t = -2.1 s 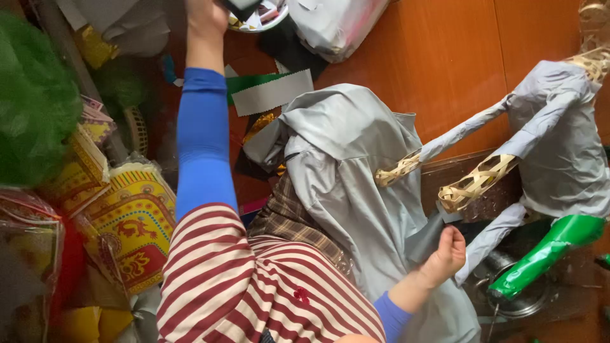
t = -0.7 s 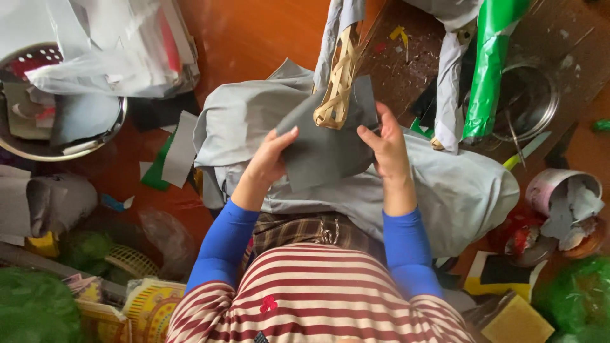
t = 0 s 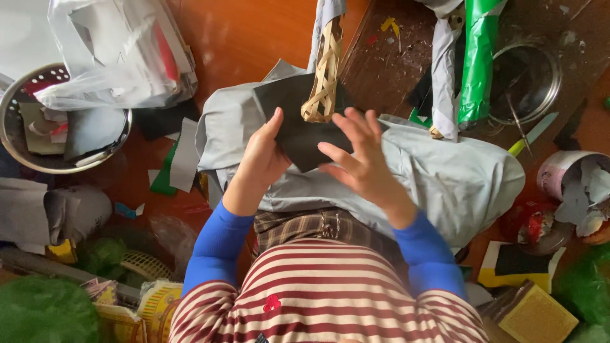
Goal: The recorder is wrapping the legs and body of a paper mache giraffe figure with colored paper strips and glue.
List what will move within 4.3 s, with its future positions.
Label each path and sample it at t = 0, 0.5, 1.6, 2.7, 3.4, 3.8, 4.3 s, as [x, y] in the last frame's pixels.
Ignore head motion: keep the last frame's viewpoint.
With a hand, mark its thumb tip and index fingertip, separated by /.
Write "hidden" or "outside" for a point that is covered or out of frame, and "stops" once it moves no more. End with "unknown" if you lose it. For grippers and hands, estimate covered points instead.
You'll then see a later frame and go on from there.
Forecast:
paper mache giraffe figure: [438, 8] [438, 8] [438, 8] [438, 8] [438, 8] outside outside
black paper piece: [310, 129] [383, 50] [402, 38] [297, 128] [292, 93] [306, 100] [307, 109]
left hand: [275, 111]/[302, 111] [283, 111]/[295, 92] [301, 127]/[314, 120] [273, 112]/[297, 110] [297, 102]/[297, 85] [312, 82]/[288, 54] [317, 86]/[306, 61]
right hand: [325, 161]/[327, 142] [316, 162]/[319, 127] [390, 68]/[388, 66] [330, 164]/[343, 122] [320, 87]/[329, 77] [316, 83]/[325, 70] [327, 79]/[322, 81]

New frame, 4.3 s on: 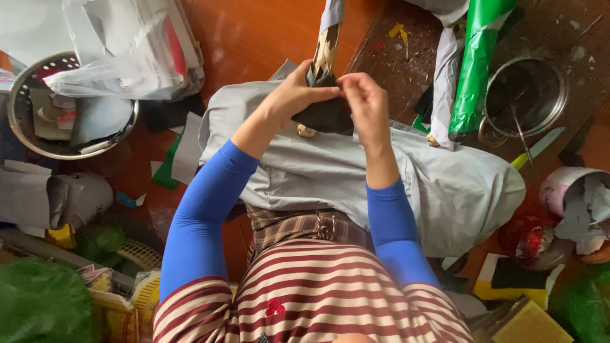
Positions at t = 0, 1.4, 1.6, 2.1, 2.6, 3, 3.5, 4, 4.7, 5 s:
paper mache giraffe figure: [438, 10] [457, 58] [356, 27] outside outside outside stops
black paper piece: [324, 110] [321, 113] [325, 108] [306, 101] [312, 94] [344, 79] stops
green paper strip with white back: hidden hidden hidden hidden hidden [541, 228] [442, 192] [406, 186] [402, 201] [398, 188]
bunch of white-backed serrated paper strips: hidden hidden hidden hidden hidden [469, 227] [494, 227] [314, 110] [385, 165] [373, 164]
thin glue brush: [520, 131] [520, 131] [520, 131] [520, 131] [520, 131] [520, 131] [520, 131] [520, 131] [520, 131] [556, 127]
left hand: [337, 88]/[327, 63] [336, 96]/[335, 79] [329, 94]/[331, 91] [315, 87]/[319, 69] [322, 82]/[325, 66] [344, 72]/[328, 35] [391, 155]/[394, 155] [371, 152]/[382, 145] [375, 145]/[371, 135] [366, 137]/[362, 132]
right hand: [347, 82]/[342, 83] [333, 94]/[332, 86] [346, 106]/[349, 88] [531, 238]/[531, 236] [463, 262]/[469, 257] [528, 251]/[525, 255] [412, 190]/[437, 168] [444, 229]/[449, 188] [477, 251]/[480, 256] [553, 145]/[564, 135]

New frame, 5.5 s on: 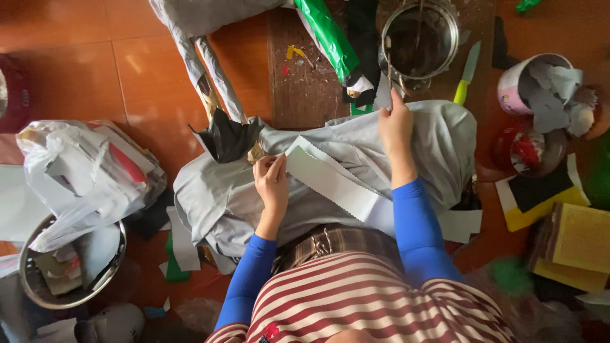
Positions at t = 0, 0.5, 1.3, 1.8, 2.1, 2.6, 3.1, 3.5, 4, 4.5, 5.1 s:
paper mache giraffe figure: [219, 11] [219, 11] [219, 11] [219, 11] [261, 27] [245, 21] [245, 19] [246, 31] [269, 35] [269, 31] [248, 43]
black paper piece: [229, 138] [229, 138] [229, 138] [229, 138] [215, 153] [222, 143] [221, 143] [224, 167] [227, 162] [247, 176] [230, 176]
green paper strip with white back: [338, 186] [327, 186] [320, 190] [306, 182] [302, 150] [278, 150] [251, 154] [244, 150] [250, 121] [222, 159] [216, 159]
thin glue brush: [390, 74] [368, 61] [319, 107] stops
left hand: [283, 160]/[282, 155] [288, 163]/[284, 156] [282, 173]/[278, 149] [275, 175]/[274, 154] [218, 169]/[234, 160] [211, 143]/[201, 130] [214, 128]/[209, 118] [207, 148]/[217, 141] [232, 150]/[224, 141] [222, 137]/[231, 131] [183, 165]/[203, 161]
right hand: [383, 106]/[391, 88] [381, 105]/[373, 98] [403, 129]/[395, 119] [303, 164]/[306, 164] [288, 128]/[300, 130] [272, 120]/[276, 120] [245, 139]/[237, 139] [237, 140]/[226, 135] [238, 104]/[231, 100] [237, 166]/[217, 153] [231, 163]/[211, 152]

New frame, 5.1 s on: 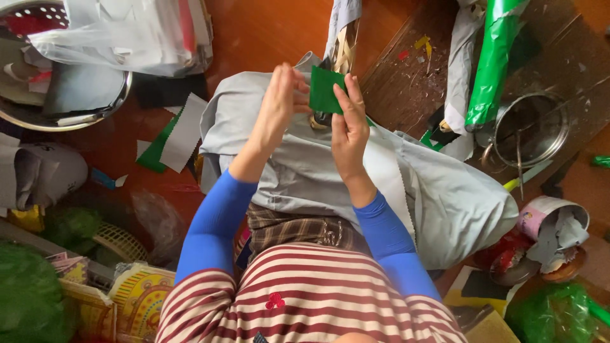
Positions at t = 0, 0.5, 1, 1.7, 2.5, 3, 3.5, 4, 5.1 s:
paper mache giraffe figure: [467, 19] [473, 38] [473, 38] [473, 38] [474, 44] [476, 28] outside outside outside
green paper strip with white back: [332, 95] [345, 102] [355, 98] [361, 103] [360, 102] [366, 98] [335, 100] [320, 85] [285, 59]
left hand: [295, 73]/[308, 82] [319, 97]/[314, 100] [303, 91]/[314, 100] [311, 98]/[307, 86] [346, 119]/[334, 80] [344, 114]/[329, 74] [334, 102]/[327, 68] [292, 74]/[264, 33] [257, 30]/[265, 23]
right hand: [338, 110]/[335, 86] [346, 141]/[338, 151] [362, 107]/[367, 96] [357, 108]/[362, 97] [360, 113]/[356, 104] [368, 117]/[356, 114] [335, 71]/[325, 72] [321, 67]/[311, 60] [329, 67]/[332, 57]

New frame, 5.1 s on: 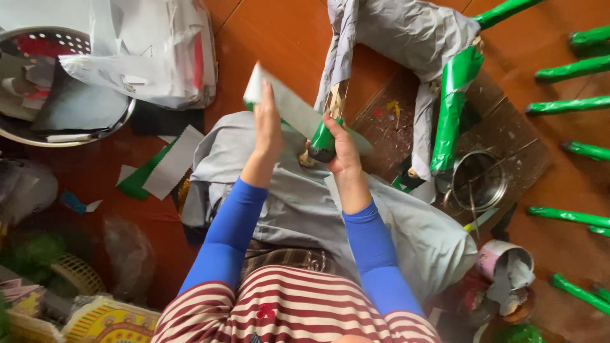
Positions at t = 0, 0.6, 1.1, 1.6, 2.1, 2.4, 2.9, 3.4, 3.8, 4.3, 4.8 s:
paper mache giraffe figure: [405, 33] [454, 91] [452, 109] [447, 89] [434, 67] [429, 62] [430, 67] [416, 50] [403, 45] [412, 50] [413, 48]
black paper piece: [321, 154] [319, 153] [317, 151] [315, 156] [318, 157] [319, 157] [322, 158] [319, 165] [311, 159] [301, 151] [303, 158]
green paper strip with white back: [291, 107] [369, 89] [372, 131] [356, 124] [345, 118] [361, 118] [358, 116] [308, 85] [350, 97] [340, 100] [355, 104]
left hand: [271, 82]/[276, 77] [362, 133]/[350, 81] [346, 128]/[336, 103] [339, 131]/[327, 100] [341, 127]/[323, 96] [340, 125]/[321, 96] [331, 115]/[327, 96] [311, 86]/[285, 53] [406, 96]/[446, 70] [340, 107]/[323, 76] [331, 112]/[318, 83]
right hand: [327, 117]/[330, 109] [351, 127]/[349, 121] [357, 121]/[357, 118] [372, 95]/[364, 88] [350, 54]/[357, 41] [355, 123]/[361, 102] [328, 102]/[322, 100] [328, 108]/[324, 107] [337, 107]/[355, 95] [344, 106]/[338, 107] [352, 114]/[347, 110]

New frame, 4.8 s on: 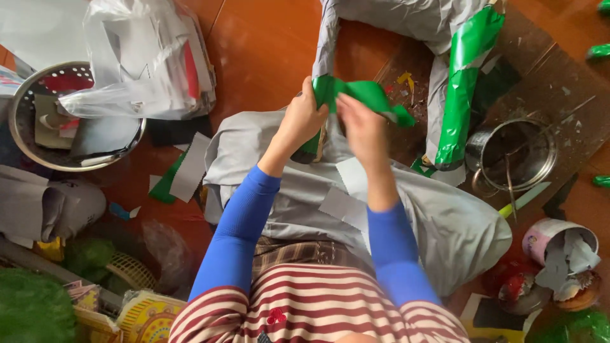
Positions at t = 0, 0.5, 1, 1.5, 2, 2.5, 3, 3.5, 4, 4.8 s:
paper mache giraffe figure: [405, 17] [399, 16] [408, 8] [399, 9] outside outside outside outside outside outside
green paper strip with white back: [348, 93] [314, 95] [313, 103] [359, 69] [330, 74] [312, 81] [304, 118] [318, 70] [313, 105] [321, 92]
left hand: [325, 105]/[307, 76] [330, 113]/[299, 69] [316, 14]/outside [357, 77]/[362, 26] [321, 86]/[298, 50] [329, 88]/[286, 41] [343, 0]/outside [331, 46]/[304, 23] [329, 55]/[307, 26] [319, 17]/outside
right hand: [344, 106]/[340, 102] [323, 62]/[311, 70] [316, 88]/[308, 78] [353, 78]/[355, 66] [331, 63]/[323, 69] [314, 42]/[307, 47] [304, 58]/[323, 42] [342, 46]/[337, 45] [342, 40]/[335, 39] [344, 13]/[337, 9]

